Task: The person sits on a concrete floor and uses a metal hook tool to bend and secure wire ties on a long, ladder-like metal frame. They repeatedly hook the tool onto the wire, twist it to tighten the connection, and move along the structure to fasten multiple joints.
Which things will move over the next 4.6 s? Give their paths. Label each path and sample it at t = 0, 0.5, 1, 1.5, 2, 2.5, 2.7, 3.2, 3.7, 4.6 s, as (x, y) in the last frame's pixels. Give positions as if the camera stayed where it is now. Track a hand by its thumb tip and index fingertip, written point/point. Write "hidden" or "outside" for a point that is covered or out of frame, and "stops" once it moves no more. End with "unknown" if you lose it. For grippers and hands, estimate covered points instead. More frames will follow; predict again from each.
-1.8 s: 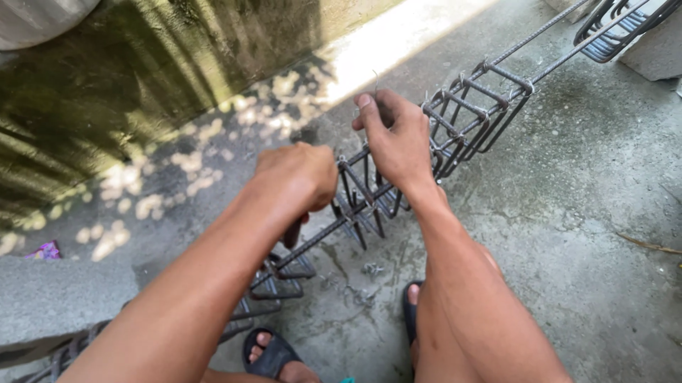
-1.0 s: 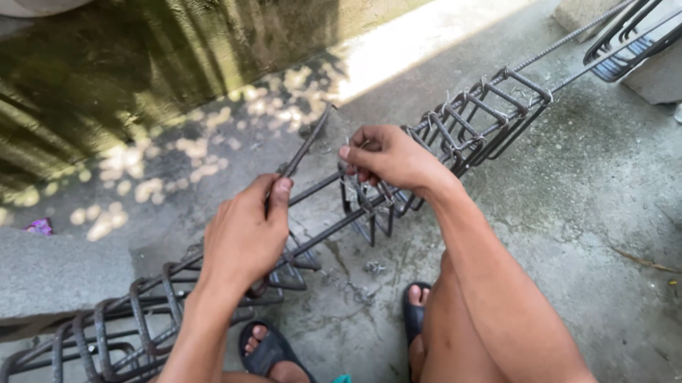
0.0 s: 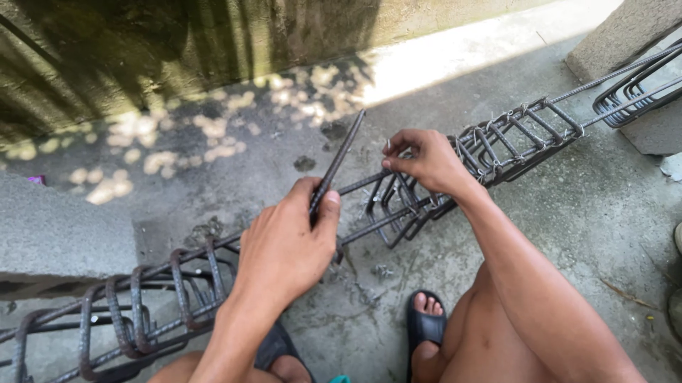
metal hook tool with loop handle: (320, 194) (319, 199) (318, 189) (364, 139) (345, 195) (325, 206) (331, 195) (325, 196) (335, 189) (313, 114)
thin wire tie: (388, 152) (387, 168) (388, 162) (399, 160) (392, 162) (390, 165) (384, 163) (388, 161) (394, 158) (402, 160)
left hand: (335, 200)/(329, 193) (316, 209)/(322, 198) (316, 194)/(328, 196) (328, 140)/(317, 166) (336, 217)/(339, 218) (316, 225)/(328, 229) (318, 218)/(327, 228) (316, 215)/(323, 229) (331, 200)/(330, 202) (312, 95)/(262, 121)
right hand: (390, 167)/(388, 156) (391, 192)/(396, 191) (392, 191)/(398, 191) (386, 194)/(392, 193) (385, 186)/(397, 181) (387, 185)/(389, 167) (387, 186)/(381, 161) (385, 169)/(383, 164) (394, 167)/(390, 160) (400, 167)/(390, 157)

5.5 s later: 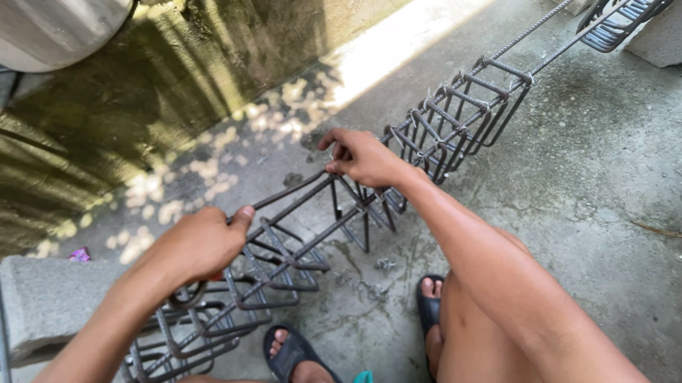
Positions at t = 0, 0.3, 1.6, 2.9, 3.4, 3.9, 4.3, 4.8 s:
metal hook tool with loop handle: (250, 210) (266, 226) (297, 253) (270, 237) (365, 236) (364, 230) (372, 236) (380, 247)
left hand: (254, 221)/(233, 263) (264, 233)/(257, 282) (302, 257)/(317, 280) (279, 243)/(275, 275) (356, 230)/(383, 242) (342, 215)/(366, 220) (351, 219)/(380, 226) (393, 243)/(383, 232)
right hand: (330, 170)/(322, 150) (331, 170)/(324, 152) (339, 161)/(320, 149) (340, 162)/(321, 155) (343, 163)/(326, 153) (313, 199)/(335, 158) (325, 175)/(331, 161) (327, 176)/(332, 160)

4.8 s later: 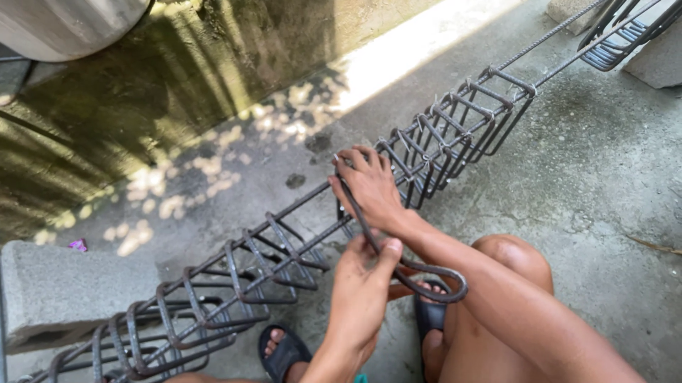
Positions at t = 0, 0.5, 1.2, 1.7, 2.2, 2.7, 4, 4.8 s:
metal hook tool with loop handle: (382, 250) (377, 241) (413, 122) (286, 146) (250, 147) (255, 183) (288, 194) (282, 201)
left hand: (394, 247)/(384, 236) (472, 295)/(449, 290) (451, 121)/(449, 151) (258, 39)/(266, 92) (163, 75)/(196, 109) (274, 167)/(284, 168) (313, 189)/(303, 174) (317, 178)/(299, 186)
right hand: (332, 180)/(337, 164) (334, 181)/(335, 166) (334, 187)/(331, 170) (333, 185)/(332, 163) (338, 184)/(333, 165) (337, 182)/(335, 165) (339, 181)/(362, 156) (337, 183)/(360, 161)

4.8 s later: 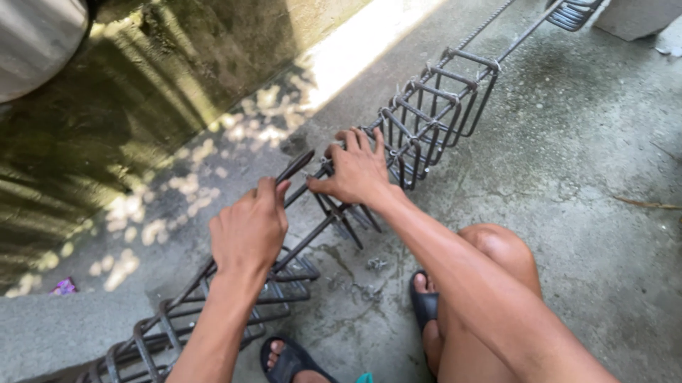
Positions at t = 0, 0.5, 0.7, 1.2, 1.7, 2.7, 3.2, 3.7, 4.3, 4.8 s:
metal hook tool with loop handle: (250, 213) (237, 220) (251, 202) (259, 201) (267, 213) (248, 227) (246, 195) (175, 216) (314, 320) (216, 321)
rectangular rebar stirrup: (295, 264) (295, 264) (295, 264) (295, 264) (295, 264) (295, 264) (295, 264) (295, 264) (295, 264) (272, 254)
left hand: (282, 184)/(267, 194) (272, 189)/(259, 204) (264, 191)/(256, 207) (274, 193)/(260, 187) (285, 198)/(271, 192) (274, 183)/(268, 186) (279, 181)/(273, 171) (196, 214)/(196, 200) (319, 332)/(330, 308) (227, 329)/(240, 310)
right hand: (309, 183)/(330, 157) (311, 183)/(331, 158) (310, 183)/(331, 157) (308, 185)/(329, 158) (309, 184)/(329, 157) (311, 184)/(328, 156) (306, 186)/(327, 157) (304, 183)/(323, 154) (278, 270)/(274, 271) (269, 275)/(279, 257)

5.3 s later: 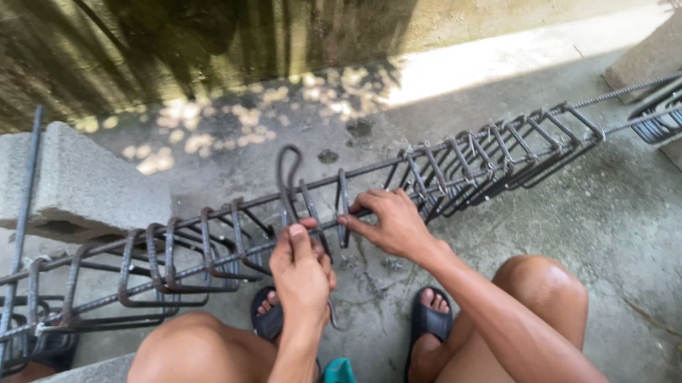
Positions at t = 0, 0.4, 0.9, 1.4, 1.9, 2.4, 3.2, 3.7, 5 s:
metal hook tool with loop handle: (298, 232) (316, 275) (315, 274) (331, 248) (326, 280) (327, 258) (336, 232) (367, 260) (350, 214)
rectangular rebar stirrup: (343, 207) (358, 202) (358, 202) (358, 202) (358, 202) (358, 202) (378, 191) (379, 187) (390, 187)
left hand: (300, 229)/(316, 226) (318, 285)/(344, 279) (314, 289)/(337, 284) (323, 233)/(344, 241) (327, 289)/(348, 293) (323, 260)/(345, 265) (331, 234)/(350, 248) (358, 261)/(376, 280) (344, 213)/(360, 232)
right hand: (342, 221)/(358, 218) (387, 168)/(393, 163) (410, 161)/(415, 144) (415, 166)/(419, 146) (425, 175)/(425, 164) (429, 171)/(429, 158) (385, 221)/(391, 195) (397, 223)/(400, 183) (394, 213)/(402, 196)

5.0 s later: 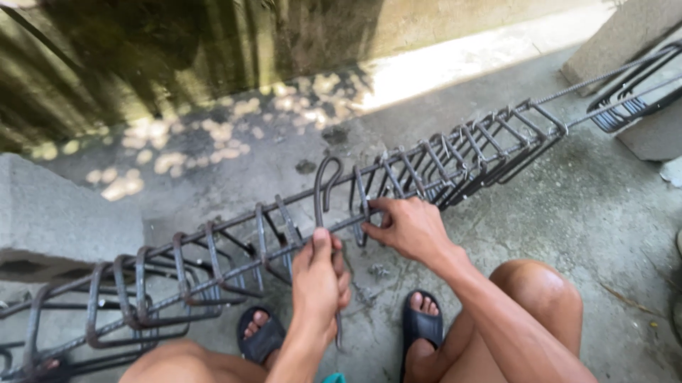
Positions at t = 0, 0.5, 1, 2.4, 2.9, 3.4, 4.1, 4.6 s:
metal hook tool with loop handle: (322, 234) (343, 277) (327, 245) (103, 267) (98, 242) (90, 207) (223, 211) (314, 219)
thin wire tie: hidden hidden hidden hidden (363, 269) (374, 268) (353, 282) (376, 229)
left hand: (316, 234)/(335, 251) (337, 280)/(358, 299) (317, 234)/(340, 246) (57, 209)/(57, 233) (115, 248)/(114, 253) (89, 323)/(127, 360) (240, 215)/(261, 234) (350, 238)/(345, 214)
right hand: (367, 227)/(373, 208) (374, 230)/(377, 208) (378, 229)/(381, 205) (374, 268)/(377, 261) (361, 280)/(362, 280) (379, 277)/(381, 275) (359, 288)/(366, 283) (383, 215)/(377, 231)

